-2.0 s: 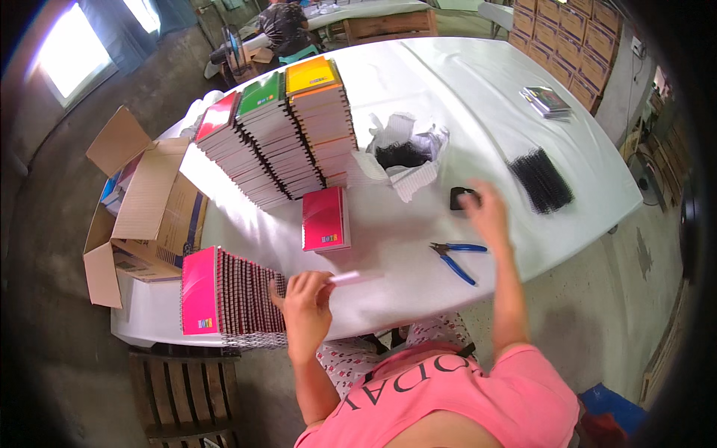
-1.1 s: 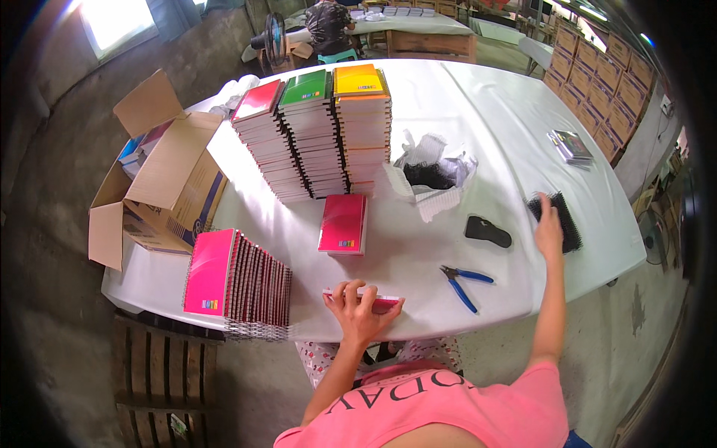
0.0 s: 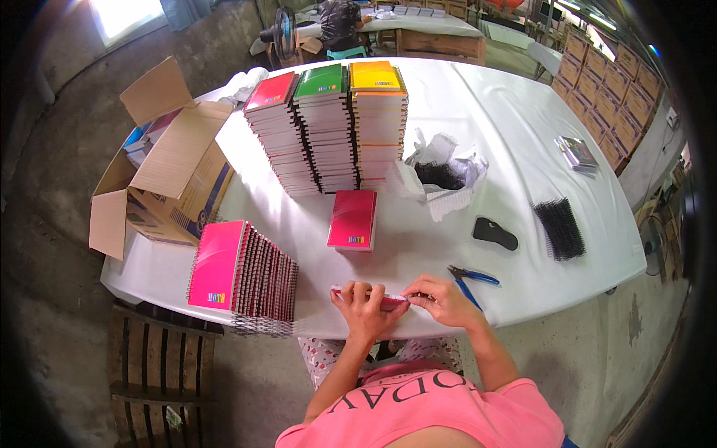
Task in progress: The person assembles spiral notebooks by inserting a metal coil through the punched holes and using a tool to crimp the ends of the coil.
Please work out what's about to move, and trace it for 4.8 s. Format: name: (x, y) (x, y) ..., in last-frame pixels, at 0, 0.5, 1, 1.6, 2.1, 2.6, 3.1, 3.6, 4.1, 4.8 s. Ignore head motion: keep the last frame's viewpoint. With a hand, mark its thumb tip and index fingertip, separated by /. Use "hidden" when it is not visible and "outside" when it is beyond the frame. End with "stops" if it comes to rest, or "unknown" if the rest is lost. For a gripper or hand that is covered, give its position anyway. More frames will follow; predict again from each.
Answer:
pink notebook: (370, 298) (371, 297) (373, 293) (369, 299) (381, 295) (394, 291) (393, 288) (393, 291) (397, 290) (388, 273)
black rubber pad: (494, 233) (494, 233) (494, 233) (494, 233) (419, 297) (433, 291) (388, 284) (380, 276) (466, 234) (473, 235)
blue-handled pliers: (469, 280) (469, 280) (469, 280) (469, 280) (469, 280) (469, 280) (469, 280) (469, 280) (469, 280) (422, 294)
black spiral coil: (417, 296) (410, 297) (410, 292) (422, 304) (432, 309) (424, 303) (420, 297) (399, 292) (402, 282) (395, 267)
left hand: (404, 301)/(381, 294) (394, 300)/(379, 289) (393, 298)/(381, 286) (394, 305)/(371, 294) (405, 308)/(379, 292) (404, 305)/(381, 288) (400, 297)/(368, 272) (402, 303)/(358, 268) (377, 281)/(373, 276) (388, 283)/(376, 271)
right hand: (413, 300)/(407, 294) (399, 303)/(407, 291) (400, 297)/(403, 290) (483, 257)/(477, 236) (430, 301)/(420, 290) (437, 288)/(430, 282) (419, 278)/(402, 272) (403, 278)/(387, 266) (482, 250)/(485, 229) (418, 312)/(415, 284)

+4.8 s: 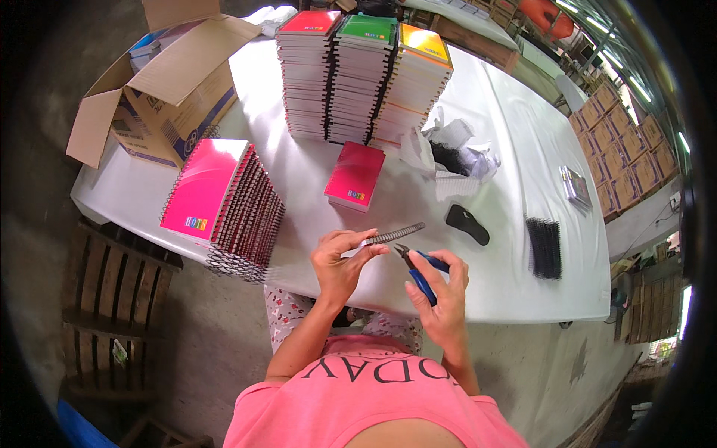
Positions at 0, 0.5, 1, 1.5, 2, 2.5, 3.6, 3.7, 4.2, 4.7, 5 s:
pink notebook: (379, 240) (375, 224) (367, 227) (370, 231) (297, 80) (206, 184) stops
pink notebook: (355, 174) (355, 174) (355, 174) (355, 174) (355, 174) (355, 174) (356, 210) (357, 222) (345, 258) (352, 255) (353, 253)
blue-handled pliers: (419, 269) (406, 273) (401, 283) (470, 269) stops
black spiral coil: (393, 234) (390, 224) (379, 221) (368, 209) (292, 85) hidden hidden hidden hidden hidden hidden
black spiral coil: hidden hidden hidden hidden hidden hidden hidden hidden (528, 234) (473, 246) (411, 258)
left hand: (382, 249)/(372, 233) (376, 253)/(375, 235) (362, 244)/(346, 230) (323, 261)/(284, 230) (168, 224)/(158, 199) (174, 226)/(171, 196) (338, 207)/(337, 192) (340, 222)/(341, 210) (375, 269)/(358, 253) (384, 263)/(366, 252) (385, 262)/(369, 251)
right hand: (409, 287)/(414, 257) (398, 292)/(397, 261) (395, 301)/(395, 266) (423, 256)/(436, 211) (254, 30)/outside (253, 116)/(253, 99) (364, 251)/(379, 224) (398, 270)/(406, 233) (538, 236)/(540, 222) (430, 268)/(421, 253) (404, 260)/(401, 251)

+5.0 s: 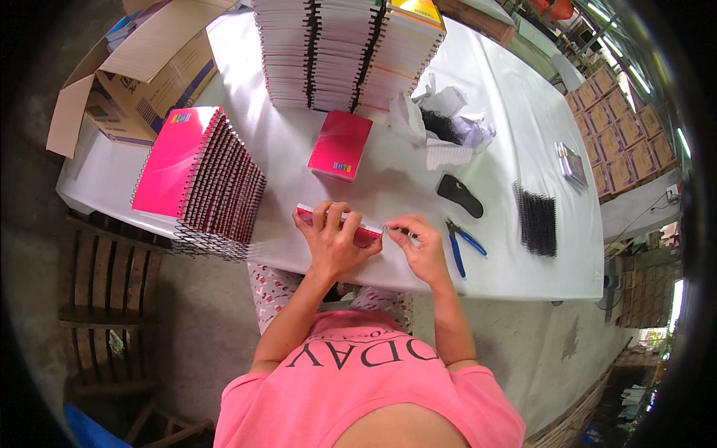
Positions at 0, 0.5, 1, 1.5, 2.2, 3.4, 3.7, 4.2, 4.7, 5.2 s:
pink notebook: (339, 226) (344, 226) (345, 225) (353, 230) (357, 232) (360, 231) (362, 234) (367, 234) (369, 222) (362, 203)
black rubber pad: (459, 196) (459, 196) (459, 196) (459, 195) (412, 254) (359, 214) (351, 210) (466, 189) (477, 201) (477, 201)
blue-handled pliers: (462, 242) (462, 242) (462, 242) (462, 242) (462, 242) (462, 242) (462, 242) (462, 242) (467, 240) (390, 235)
black spiral coil: (401, 231) (400, 231) (398, 235) (405, 254) (390, 243) (388, 237) (381, 238) (380, 229) (379, 208) (376, 199)
left hand: (374, 235)/(356, 224) (376, 237)/(356, 221) (374, 238)/(351, 218) (379, 248)/(353, 227) (376, 246)/(355, 225) (374, 241)/(334, 198) (371, 244)/(334, 199) (351, 211)/(337, 205) (352, 204)/(346, 207) (358, 210)/(349, 195)
right hand: (394, 233)/(390, 223) (395, 228)/(386, 224) (389, 237)/(384, 224) (471, 210)/(467, 192) (407, 240)/(389, 228) (378, 219)/(365, 209) (365, 216)/(350, 203) (470, 208)/(468, 188) (458, 249)/(473, 231) (379, 255)/(381, 221)

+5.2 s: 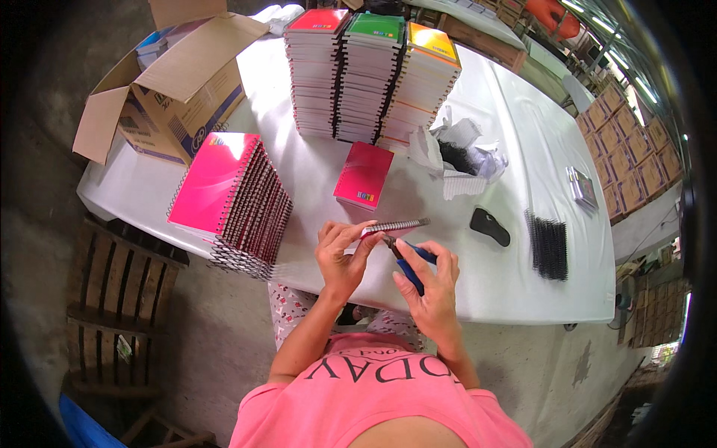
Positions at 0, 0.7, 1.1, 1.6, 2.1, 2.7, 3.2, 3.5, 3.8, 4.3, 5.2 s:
pink notebook: (383, 230) (380, 219) (385, 233) (267, 195) (217, 178) (205, 178) stops
pink notebook: (364, 175) (364, 175) (364, 175) (364, 175) (364, 175) (367, 174) (371, 239) (357, 257) (358, 258) (362, 255) (366, 252)
blue-handled pliers: (409, 259) (397, 294) (449, 270) (466, 272) stops
black spiral coil: (395, 226) (397, 214) (396, 213) (238, 187) hidden hidden hidden hidden hidden hidden hidden
black spiral coil: hidden hidden hidden hidden hidden hidden hidden (529, 225) (528, 224) (503, 234) (423, 264)
left hand: (379, 236)/(371, 221) (375, 244)/(372, 240) (341, 230)/(323, 213) (186, 326)/(130, 291) (174, 216)/(178, 183) (202, 405)/(155, 372) (361, 239)/(364, 221) (365, 263)/(379, 252) (392, 266)/(376, 255) (393, 265)/(379, 254) (397, 266)/(383, 249)
right hand: (398, 277)/(400, 246) (401, 293)/(386, 266) (438, 280)/(448, 260) (308, 156)/(317, 113) (237, 140)/(237, 122) (369, 180)/(409, 149) (420, 255)/(457, 206) (527, 239)/(533, 220) (534, 234)/(537, 212) (488, 233)/(490, 219) (412, 261)/(408, 255)

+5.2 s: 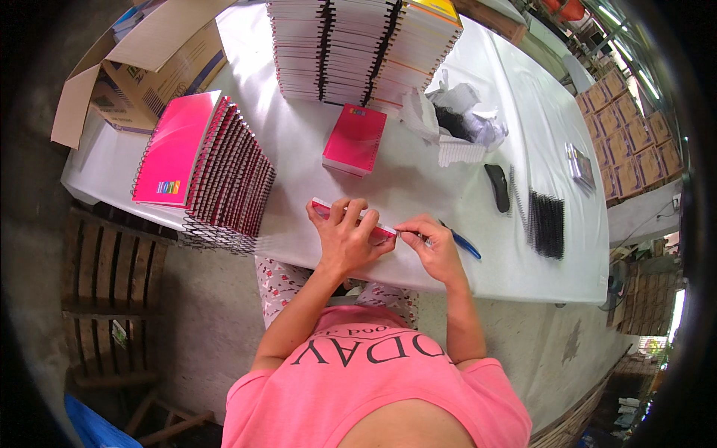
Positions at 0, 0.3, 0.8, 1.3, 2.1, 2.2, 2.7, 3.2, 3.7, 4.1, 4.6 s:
pink notebook: (355, 222) (356, 220) (356, 224) (361, 233) (358, 227) (365, 230) (356, 219) (369, 227) (381, 206) (378, 195) (363, 181)
black rubber pad: (497, 187) (497, 187) (497, 187) (501, 191) (386, 248) (387, 216) (382, 240) (362, 209) (474, 199) stops
blue-handled pliers: (460, 240) (460, 240) (460, 240) (460, 240) (460, 240) (460, 240) (460, 240) (460, 240) (449, 246) (417, 242) (386, 241)
black spiral coil: (416, 235) (406, 234) (410, 242) (414, 257) (420, 264) (398, 245) (413, 251) (384, 235) (388, 201) (382, 190) (374, 180)
left hand: (388, 236)/(373, 218) (387, 239)/(372, 215) (378, 235)/(366, 219) (387, 248)/(367, 231) (384, 244)/(359, 220) (383, 244)/(358, 218) (382, 243)/(343, 194) (379, 237)/(340, 195) (364, 208)/(356, 196) (360, 204)/(353, 192) (356, 211)/(356, 191)
right hand: (404, 232)/(399, 225) (401, 231)/(396, 224) (456, 203)/(459, 191) (499, 208)/(501, 198) (416, 239)/(406, 225) (416, 234)/(406, 217) (403, 231)/(388, 219) (400, 220)/(386, 204) (444, 257)/(457, 235) (406, 258)/(413, 229) (377, 260)/(374, 229)

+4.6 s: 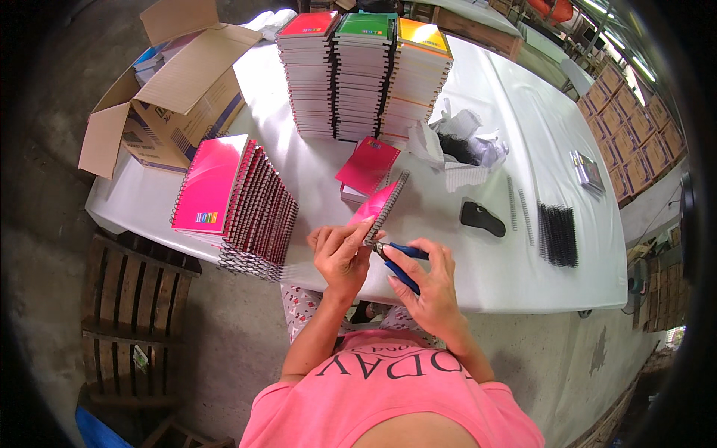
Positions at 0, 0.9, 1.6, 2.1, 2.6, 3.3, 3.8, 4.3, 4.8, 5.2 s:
pink notebook: (376, 209) (377, 250) (197, 161) (202, 190) (211, 183) stops
pink notebook: (367, 165) (367, 165) (367, 165) (367, 165) (368, 166) (383, 156) (385, 250) (381, 238) (389, 237) (396, 238)
blue-handled pliers: (399, 261) (483, 256) stops
black spiral coil: (387, 208) (377, 226) hidden hidden hidden hidden hidden hidden hidden hidden
black spiral coil: (512, 204) (512, 204) (512, 204) (512, 204) (512, 204) (512, 204) (512, 204) (507, 185) (444, 246) (431, 246)
left hand: (373, 237)/(371, 219) (336, 278)/(298, 250) (179, 215)/(190, 195) (170, 237)/(180, 192) (136, 322)/(128, 269) (357, 202)/(340, 172) (395, 259)/(393, 231) (416, 247)/(397, 231) (419, 249)/(403, 232) (415, 250)/(403, 230)
right hand: (393, 280)/(389, 252) (410, 229)/(418, 187) (185, 143)/(158, 138) (244, 120)/(238, 120) (360, 144)/(390, 120) (393, 169)/(422, 138) (445, 243)/(446, 210) (503, 194)/(505, 179) (437, 247)/(433, 238) (433, 241)/(434, 240)

